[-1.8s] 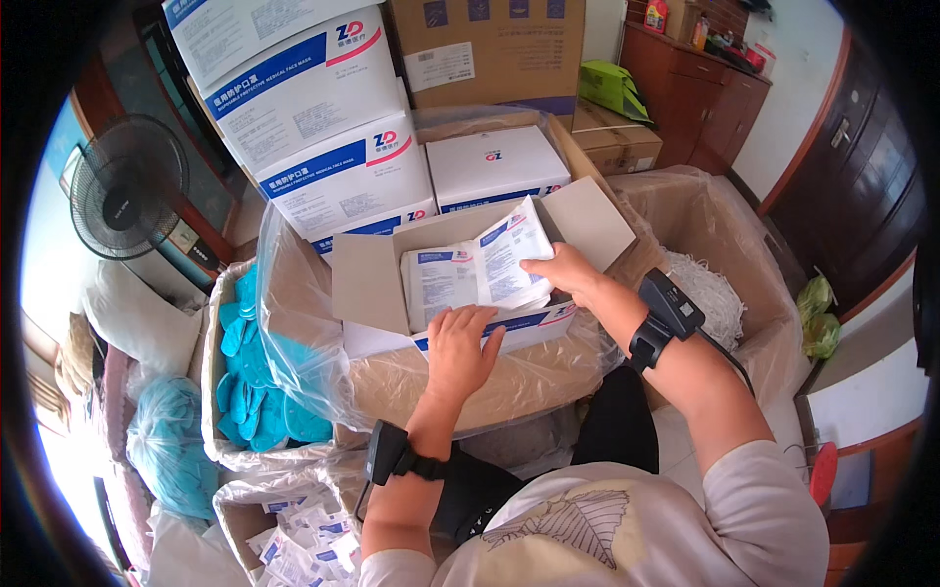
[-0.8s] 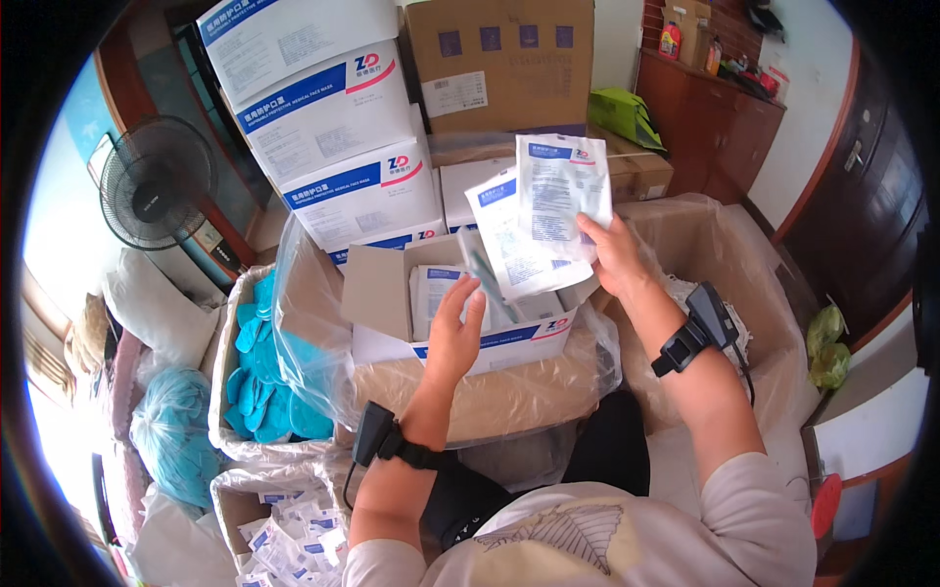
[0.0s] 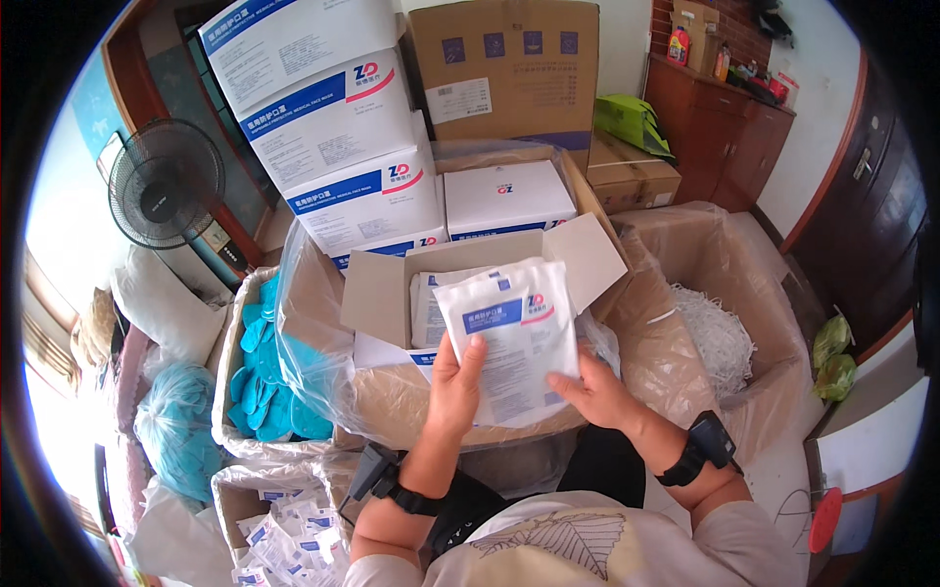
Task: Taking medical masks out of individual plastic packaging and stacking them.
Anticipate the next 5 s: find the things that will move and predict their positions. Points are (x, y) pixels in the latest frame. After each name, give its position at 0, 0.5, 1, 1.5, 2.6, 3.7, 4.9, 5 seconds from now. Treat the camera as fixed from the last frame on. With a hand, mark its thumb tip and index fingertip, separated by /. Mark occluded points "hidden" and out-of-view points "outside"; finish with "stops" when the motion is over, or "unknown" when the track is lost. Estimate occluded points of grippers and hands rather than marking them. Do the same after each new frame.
white plastic mask packets: (510, 338) (504, 456) (495, 503) (464, 458) (435, 456) (436, 482) hidden hidden
stack of teal masks: hidden hidden hidden (429, 430) (498, 436) (516, 491) (479, 420) (493, 426)
left hand: (477, 339)/(482, 317) (504, 430)/(504, 418) (503, 450)/(507, 461) (400, 377)/(408, 387) (403, 410)/(405, 411) (437, 429)/(438, 420) (398, 433)/(412, 409) (425, 394)/(441, 378)
right hand: (550, 382)/(547, 344) (529, 419)/(534, 412) (518, 464)/(531, 455) (515, 493)/(536, 480) (524, 378)/(498, 373) (469, 453)/(477, 454) (511, 408)/(494, 410) (528, 417)/(511, 419)

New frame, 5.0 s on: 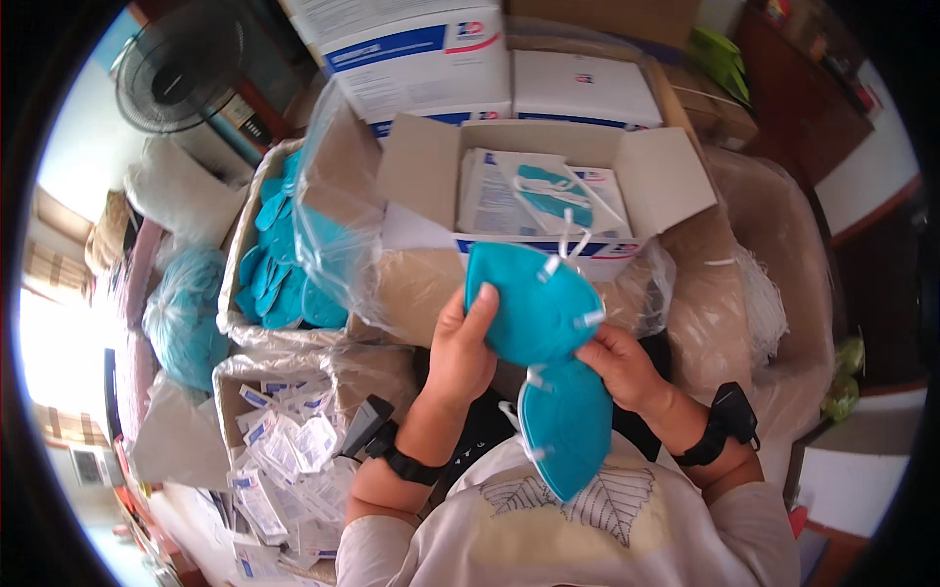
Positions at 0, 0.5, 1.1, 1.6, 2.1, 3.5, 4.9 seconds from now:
white plastic mask packets: (555, 197) (555, 197) (555, 197) (555, 197) (555, 197) (553, 203) (568, 265)
stack of teal masks: (546, 345) (570, 346) (489, 365) (514, 376) (515, 378) (468, 390) (484, 347)
pair of teal masks: (554, 195) (554, 195) (554, 195) (554, 195) (554, 195) (553, 203) (543, 289)
left hand: (473, 294)/(494, 275) (507, 334)/(525, 321) (474, 363)/(474, 342) (489, 350)/(497, 335) (491, 359)/(498, 337) (451, 322)/(466, 344) (466, 254)/(487, 254)
right hand: (586, 341)/(564, 339) (633, 350)/(622, 338) (620, 352)/(623, 335) (537, 344)/(524, 322) (547, 358)/(539, 336) (573, 195)/(603, 196) (658, 245)/(650, 210)

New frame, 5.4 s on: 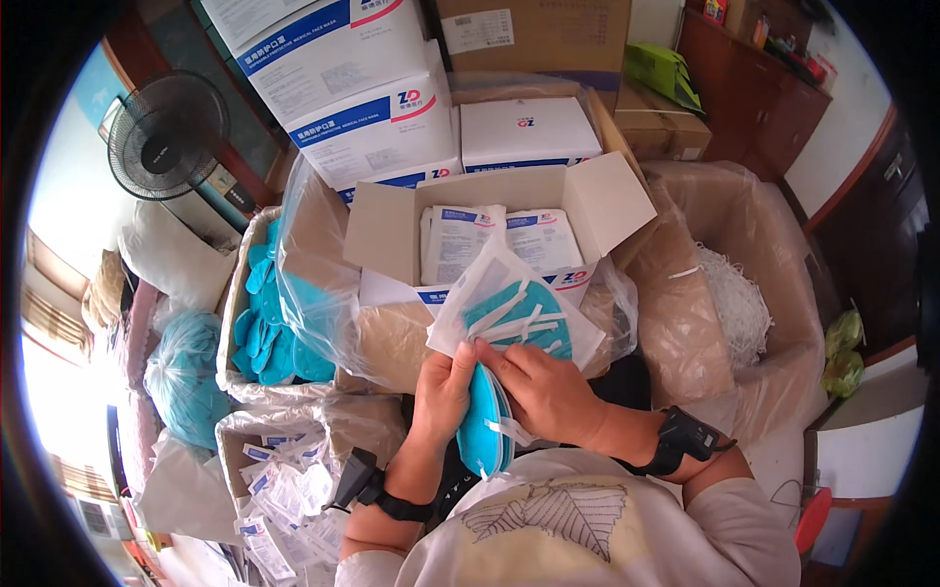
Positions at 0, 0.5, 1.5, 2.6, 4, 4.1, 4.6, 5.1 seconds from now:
white plastic mask packets: (517, 311) (500, 412) (478, 426) (483, 388) (400, 422) (396, 422) hidden hidden
stack of teal masks: (483, 423) (431, 450) (445, 450) (452, 422) (390, 439) (386, 442) (269, 534) (244, 471)
pair of teal masks: (521, 320) (488, 418) (470, 420) (478, 388) (467, 423) (460, 421) (516, 325) (533, 384)
left hand: (464, 341)/(482, 336) (487, 386)/(482, 374) (459, 379)/(466, 393) (443, 362)/(444, 368) (372, 394)/(372, 389) (368, 396)/(368, 391) (231, 497)/(225, 500) (203, 427)/(209, 428)
right hand: (503, 392)/(483, 347) (505, 376)/(507, 362) (510, 451)/(521, 436) (487, 380)/(486, 369) (422, 391)/(424, 392) (419, 387)/(420, 391) (551, 258)/(531, 276) (556, 338)/(548, 344)

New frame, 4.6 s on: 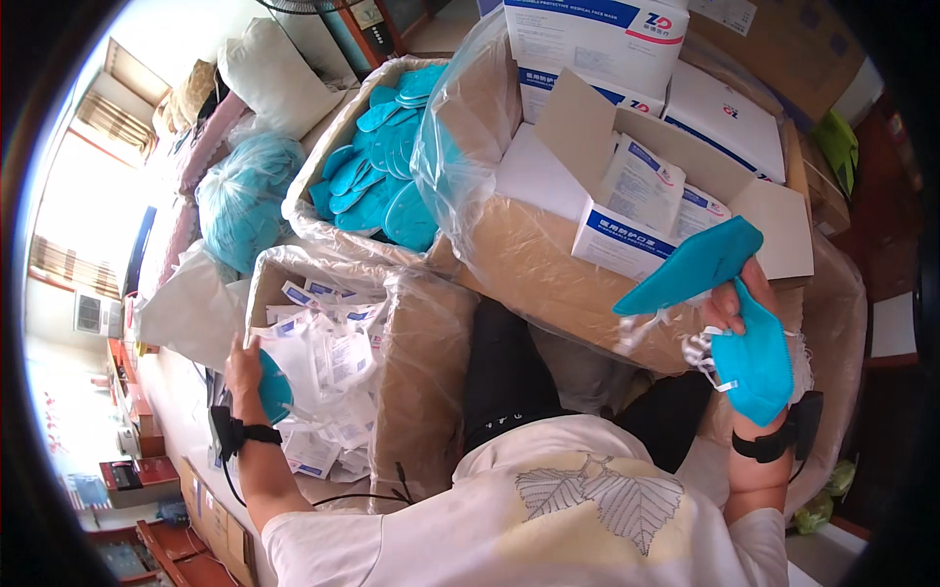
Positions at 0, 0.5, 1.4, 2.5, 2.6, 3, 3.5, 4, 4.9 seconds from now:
stack of teal masks: (272, 387) (283, 319) (583, 360) (614, 371) (613, 374) (585, 374) (583, 382) (574, 325) (616, 297)
pair of teal masks: (727, 311) (702, 372) (642, 399) hidden hidden hidden hidden hidden hidden
left hand: (248, 336)/(240, 337) (255, 255)/(261, 257) (598, 273)/(605, 286) (604, 313)/(613, 298) (603, 319)/(609, 300) (588, 331)/(604, 308) (628, 300)/(613, 304) (644, 254)/(620, 246) (702, 237)/(685, 204)
right hand: (756, 261)/(732, 265) (723, 337)/(704, 335) (615, 324)/(625, 324) (624, 324)/(637, 310) (620, 323)/(632, 309) (612, 365)/(628, 349) (598, 359)/(606, 347) (610, 370)/(599, 370) (625, 324)/(608, 244)

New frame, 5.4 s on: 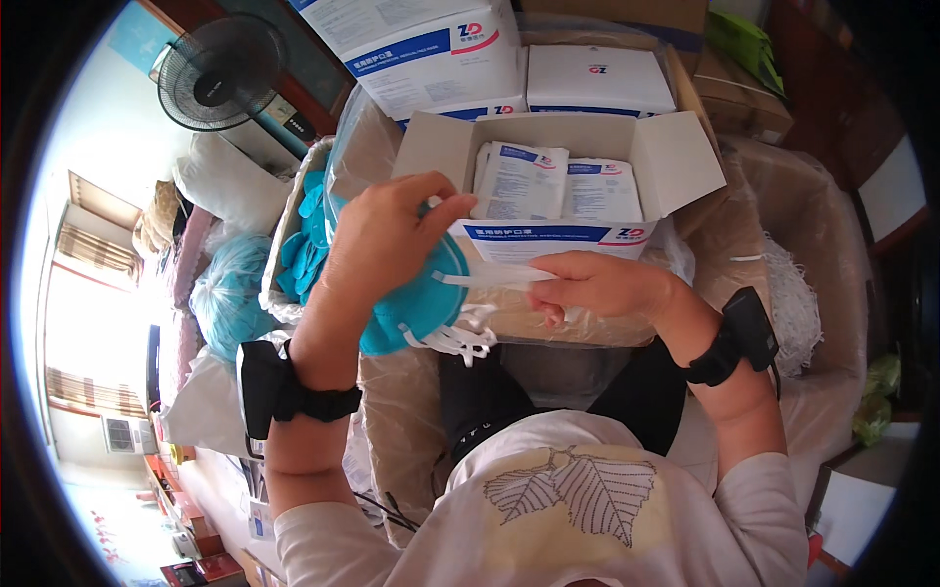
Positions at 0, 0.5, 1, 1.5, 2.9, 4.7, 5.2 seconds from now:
stack of teal masks: (417, 298) (380, 331) (455, 419) (455, 430) (465, 419) (411, 395) (409, 362)
left hand: (469, 203)/(448, 203) (421, 268)/(404, 271) (504, 356)/(522, 325) (520, 385)/(525, 393) (491, 350)/(497, 361) (408, 323)/(422, 323) (376, 262)/(393, 257)
right hand: (533, 287)/(524, 307) (567, 313)/(566, 332) (518, 357)/(523, 364) (524, 377)/(529, 410) (542, 338)/(524, 362) (640, 399)/(637, 419) (550, 354)/(555, 340)

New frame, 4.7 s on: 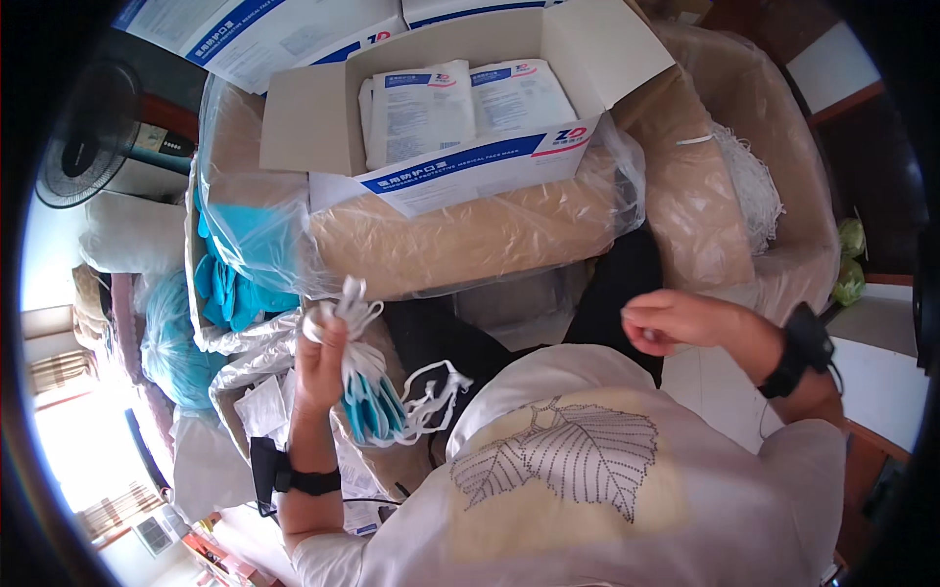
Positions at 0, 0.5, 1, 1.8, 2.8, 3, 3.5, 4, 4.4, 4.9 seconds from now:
stack of teal masks: (373, 404) (354, 372) (335, 334) (382, 369) (429, 424) (428, 422) (434, 423) (426, 453) (421, 468) (404, 423)
left hand: (336, 324)/(352, 316) (270, 271)/(290, 256) (230, 211)/(268, 196) (412, 282)/(400, 294) (485, 356)/(485, 369) (479, 354)/(479, 369) (477, 342)/(487, 353) (485, 391)/(495, 401) (505, 420)/(503, 432) (396, 318)/(437, 326)
right hand: (626, 321)/(628, 344) (506, 293)/(506, 274) (443, 391)/(408, 343) (484, 342)/(492, 349) (501, 325)/(497, 353) (510, 359)/(508, 357) (495, 350)/(498, 363) (537, 368)/(556, 377) (609, 376)/(634, 379) (629, 253)/(633, 274)

